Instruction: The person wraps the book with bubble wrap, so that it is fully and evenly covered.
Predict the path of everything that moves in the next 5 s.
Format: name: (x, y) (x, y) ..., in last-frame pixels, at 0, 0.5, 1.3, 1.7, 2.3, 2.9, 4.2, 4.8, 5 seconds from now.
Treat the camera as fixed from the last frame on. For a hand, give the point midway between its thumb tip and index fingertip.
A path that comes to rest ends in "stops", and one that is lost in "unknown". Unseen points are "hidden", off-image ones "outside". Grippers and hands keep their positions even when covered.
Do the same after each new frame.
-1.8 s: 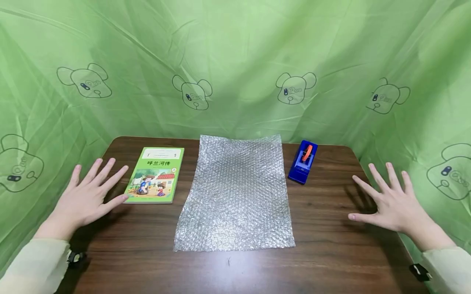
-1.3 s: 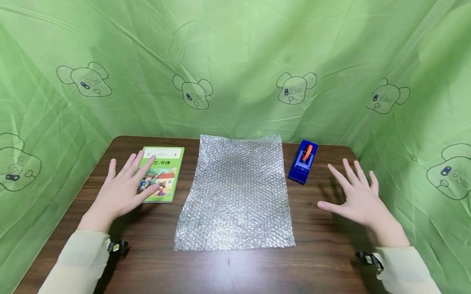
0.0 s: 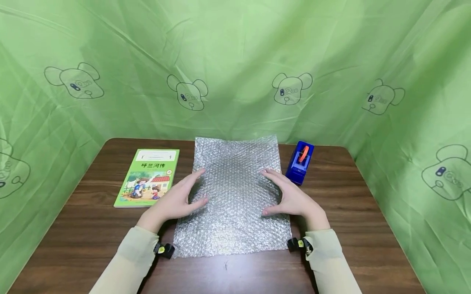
clear bubble wrap sheet: (234, 193) (234, 192) (233, 191) (232, 189) (231, 189) (228, 191) (223, 193) stops
left hand: (204, 185) (203, 200) (200, 193) (196, 188) (195, 189) (193, 189) (203, 202) stops

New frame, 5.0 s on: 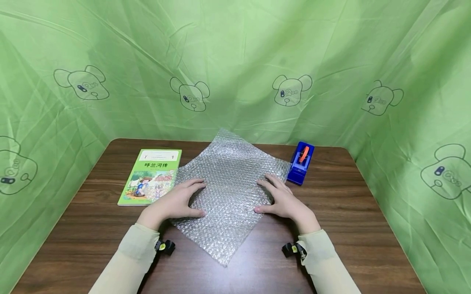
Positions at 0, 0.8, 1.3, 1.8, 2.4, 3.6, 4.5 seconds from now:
left hand: (203, 200) (193, 191) (141, 163) (133, 169) (136, 176) (132, 170) (128, 164)

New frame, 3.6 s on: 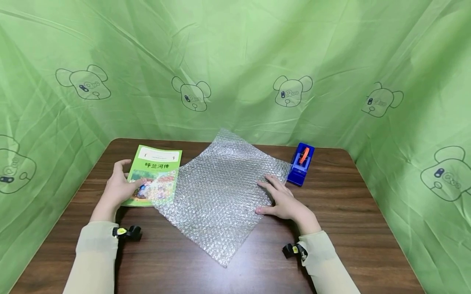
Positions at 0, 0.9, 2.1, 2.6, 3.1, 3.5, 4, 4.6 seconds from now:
green illustrated book: (152, 175) (149, 171) (127, 152) (142, 151) (169, 153) (195, 162) (214, 174) (222, 182)
left hand: (133, 170) (128, 163) (98, 152) (114, 151) (143, 151) (170, 158) (193, 168) (202, 175)

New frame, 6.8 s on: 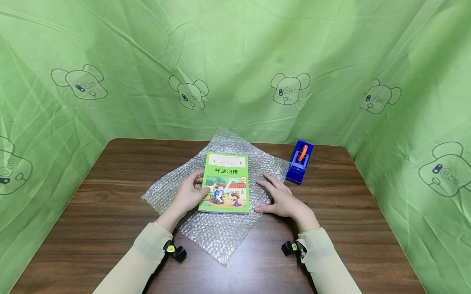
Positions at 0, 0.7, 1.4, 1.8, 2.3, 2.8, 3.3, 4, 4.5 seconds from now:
left hand: (204, 180) (204, 180) (204, 180) (204, 181) (204, 181) (204, 182) (204, 183) (205, 186) (212, 207)

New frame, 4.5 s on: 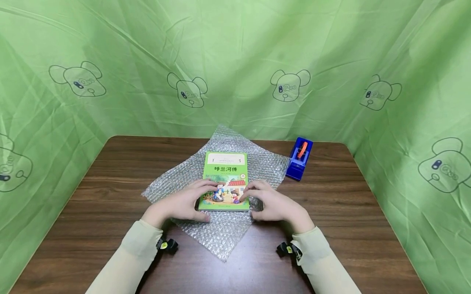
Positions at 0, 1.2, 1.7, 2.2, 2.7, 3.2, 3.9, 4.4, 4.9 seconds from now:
left hand: (212, 205) (207, 192) (208, 197) (207, 197) (207, 196) (212, 189) (213, 192) (213, 192) (214, 196)
right hand: (245, 209) (248, 210) (248, 209) (248, 208) (248, 205) (242, 199) (239, 204) stops

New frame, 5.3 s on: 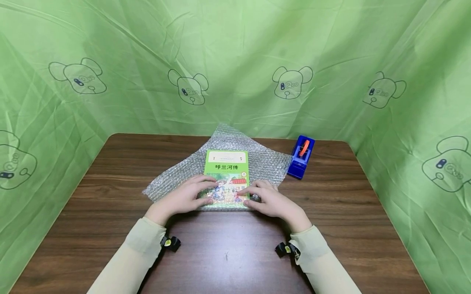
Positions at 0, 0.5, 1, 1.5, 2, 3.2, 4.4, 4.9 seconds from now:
left hand: (214, 194) (214, 194) (214, 195) (214, 195) (210, 196) (211, 192) (203, 139) (210, 138)

